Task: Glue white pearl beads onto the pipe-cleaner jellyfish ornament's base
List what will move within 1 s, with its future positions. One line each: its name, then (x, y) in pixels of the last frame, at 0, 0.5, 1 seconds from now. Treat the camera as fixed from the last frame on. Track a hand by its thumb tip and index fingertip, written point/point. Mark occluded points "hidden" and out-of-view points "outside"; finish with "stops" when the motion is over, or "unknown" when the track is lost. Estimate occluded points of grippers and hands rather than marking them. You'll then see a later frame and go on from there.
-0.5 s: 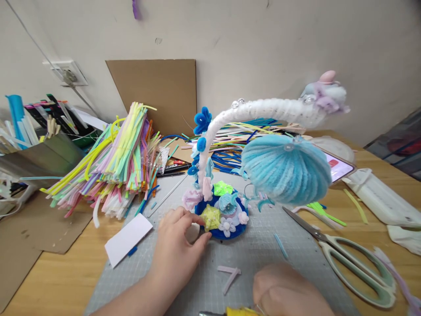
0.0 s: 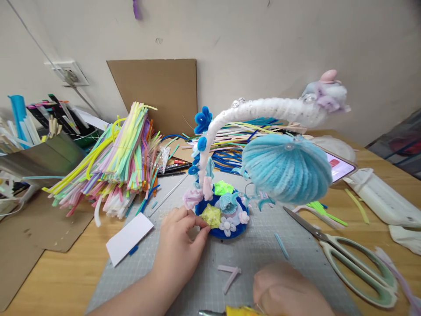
left hand: (207, 226)/(207, 229) (183, 217)/(186, 220) (195, 233)/(199, 234)

